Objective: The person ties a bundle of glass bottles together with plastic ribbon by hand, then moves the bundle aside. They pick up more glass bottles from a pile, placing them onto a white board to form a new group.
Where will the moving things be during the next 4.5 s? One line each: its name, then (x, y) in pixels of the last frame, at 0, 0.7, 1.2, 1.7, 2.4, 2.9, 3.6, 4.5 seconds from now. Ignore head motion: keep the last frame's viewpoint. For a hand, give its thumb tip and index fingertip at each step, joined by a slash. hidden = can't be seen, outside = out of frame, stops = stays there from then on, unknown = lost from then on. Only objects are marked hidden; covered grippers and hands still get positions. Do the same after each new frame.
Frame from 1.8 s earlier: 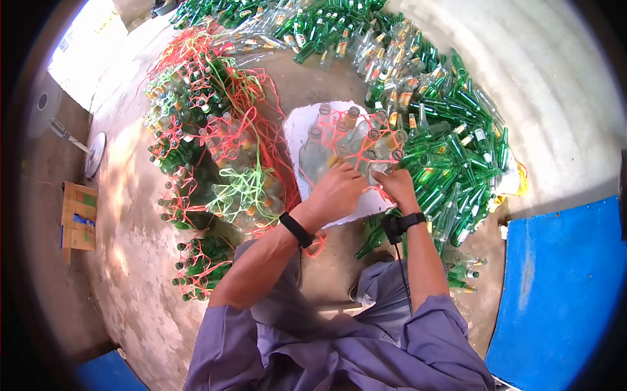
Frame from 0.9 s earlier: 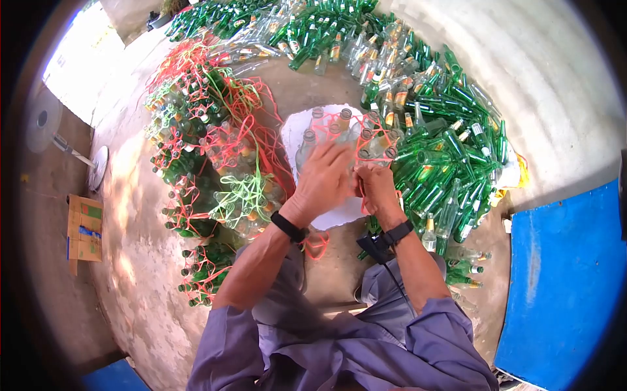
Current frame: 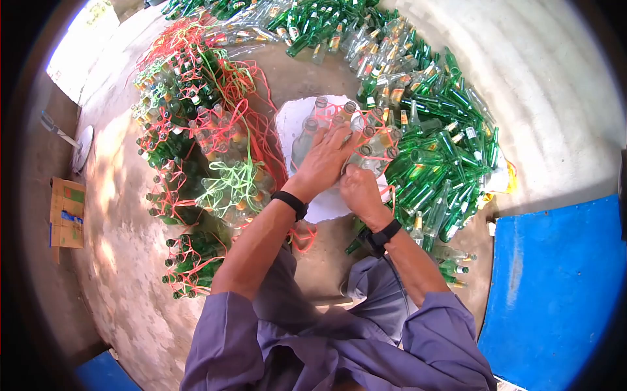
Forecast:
bundle of clear glass bottles: (343, 142) (340, 142) (342, 140) (344, 140) (355, 144) (351, 149) (353, 145) (342, 148)
red plastic ribbon: (364, 171) (377, 158) (377, 158) (378, 159) (375, 160) (379, 158) (375, 151) (370, 158)
left hand: (346, 161)/(358, 133) (339, 152)/(359, 128) (341, 151)/(359, 131) (342, 152)/(359, 132) (380, 152)/(395, 142) (380, 153)/(402, 138) (367, 129)/(377, 131) (367, 113)/(371, 117)
right hand: (344, 176)/(347, 178) (370, 133)/(375, 137) (379, 148)/(382, 152) (378, 156)/(378, 159) (370, 151)/(365, 162) (368, 152)/(360, 164) (368, 149)/(365, 166) (373, 159)/(371, 170)

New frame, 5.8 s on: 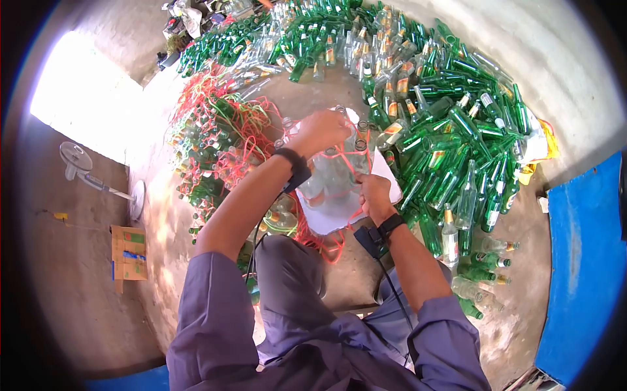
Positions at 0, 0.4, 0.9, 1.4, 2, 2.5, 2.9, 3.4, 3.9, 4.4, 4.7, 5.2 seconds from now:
red plastic ribbon: (352, 170) (360, 171) (369, 170) (371, 182) (368, 182) (351, 178) (351, 163) (352, 160) (354, 160) (355, 142) (355, 133) (368, 147)
left hand: (340, 135)/(336, 132) (338, 158)/(345, 128) (334, 158)/(341, 130) (364, 192)/(366, 179) (357, 182)/(361, 179) (352, 201)/(355, 199) (324, 160)/(329, 145) (333, 157)/(338, 139) stops
right hand: (356, 173)/(358, 181) (363, 172)/(367, 181) (374, 172)/(377, 177) (373, 182)/(370, 189) (370, 174)/(375, 186) (343, 159)/(338, 166) (349, 159)/(344, 167) (353, 160)/(348, 168) (356, 161)/(355, 168) (360, 138)/(366, 144) (355, 129)/(363, 132) (368, 141)/(366, 149)

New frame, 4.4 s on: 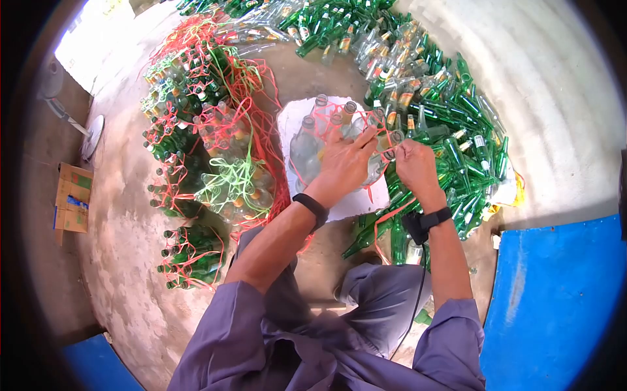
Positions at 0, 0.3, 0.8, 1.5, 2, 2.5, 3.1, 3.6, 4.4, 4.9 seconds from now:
red plastic ribbon: (392, 149) (392, 139) (393, 155) (389, 163) (397, 172) (401, 188) (403, 192) (395, 179) (370, 190) (373, 193)
left hand: (361, 155)/(374, 143) (362, 154)/(374, 142) (363, 155)/(374, 142) (360, 158)/(373, 146) (392, 194)/(405, 184) (392, 190)/(397, 183) (391, 188)/(394, 185) (393, 190)/(394, 186) (360, 212)/(362, 209) (369, 216)/(380, 211)
right hand: (398, 147)/(401, 154) (394, 136)/(400, 141) (395, 149)/(389, 156) (390, 159)/(388, 172) (389, 164)/(385, 173) (394, 179)/(394, 183) (406, 167)/(401, 154) (377, 154)/(376, 144) (374, 171)/(377, 174) (373, 189)/(368, 195)

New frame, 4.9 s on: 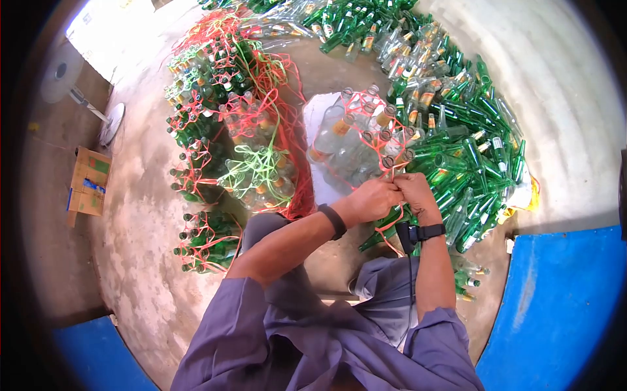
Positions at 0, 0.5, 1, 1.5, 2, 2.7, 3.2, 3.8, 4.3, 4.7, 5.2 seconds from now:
bundle of clear glass bottles: (358, 141) (361, 141) (363, 140) (362, 139) (362, 138) (362, 139) (365, 139) (374, 142) stops
red plastic ribbon: (396, 183) (393, 182) (390, 186) (386, 180) (386, 181) (383, 181) (382, 180) (396, 186) (398, 189) (390, 189) (388, 187)
left hand: (391, 205)/(402, 200) (391, 208)/(402, 205) (300, 135)/(307, 131) (305, 127)/(318, 127) (331, 155)/(332, 136) (325, 157)/(328, 141) (332, 151)/(333, 136) (394, 167)/(402, 150) (394, 170)/(397, 162) (390, 170)/(399, 151) (388, 169)/(402, 148)
right hand: (395, 179)/(391, 185) (391, 176)/(386, 178) (389, 175)/(384, 182) (385, 173)/(379, 180) (384, 175)/(379, 181) (383, 175)/(379, 181) (380, 180)/(377, 187) (397, 182)/(393, 189) (395, 174)/(391, 185) (386, 173)/(382, 178) (387, 169)/(383, 171)

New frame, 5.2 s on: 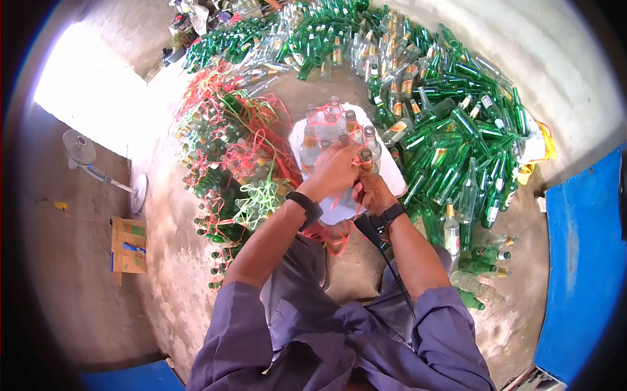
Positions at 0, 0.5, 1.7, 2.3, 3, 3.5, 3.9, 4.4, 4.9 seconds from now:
red plastic ribbon: (359, 183) (359, 183) (354, 170) (359, 173) (363, 178) (365, 180) (372, 188) (376, 190) (378, 180)
left hand: (352, 167)/(359, 143) (354, 165)/(361, 149) (329, 129)/(334, 131) (339, 132)/(341, 133) (340, 137)/(345, 130) (349, 175)/(356, 144) (346, 171)/(353, 141) (356, 183)/(363, 162) (368, 183)/(370, 179)
right hand: (354, 167)/(351, 170) (355, 164)/(353, 179) (353, 170)/(351, 177) (363, 168)/(364, 180) (366, 180)/(366, 188) (366, 180)/(370, 192) (371, 186)/(374, 197) (374, 186)/(379, 196) (386, 173)/(383, 175)

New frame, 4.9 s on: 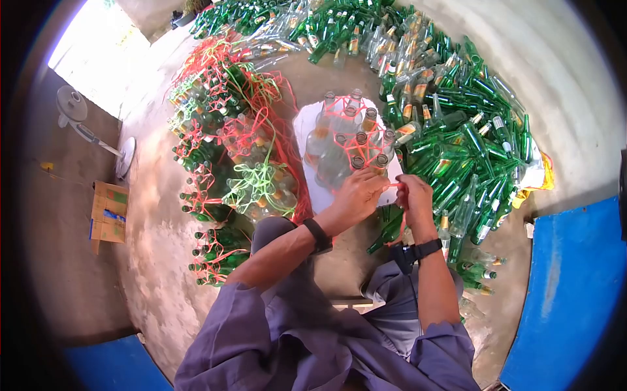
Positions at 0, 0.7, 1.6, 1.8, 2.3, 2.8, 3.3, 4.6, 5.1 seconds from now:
bundle of clear glass bottles: (350, 145) (339, 145) (311, 147) (313, 148) (317, 150) (319, 150) (320, 150) (326, 148) (330, 143)
red plastic ribbon: (392, 186) (385, 187) (358, 180) (358, 180) (356, 175) (359, 176) (356, 174) (363, 182) (369, 191)
left hand: (383, 189)/(386, 185) (374, 186)/(375, 184) (363, 194)/(359, 192) (364, 195)/(360, 193) (363, 195)/(361, 193) (362, 195)/(360, 189) (355, 187)/(355, 183) (360, 191)/(360, 189) (362, 197)/(367, 189)
right hand: (400, 179)/(395, 180) (366, 192)/(376, 188) (330, 107)/(313, 100) (321, 114)/(304, 113) (325, 122)/(316, 125) (335, 119)/(318, 124) (329, 113)/(322, 113) (330, 116)/(328, 109) (363, 142)/(371, 146)

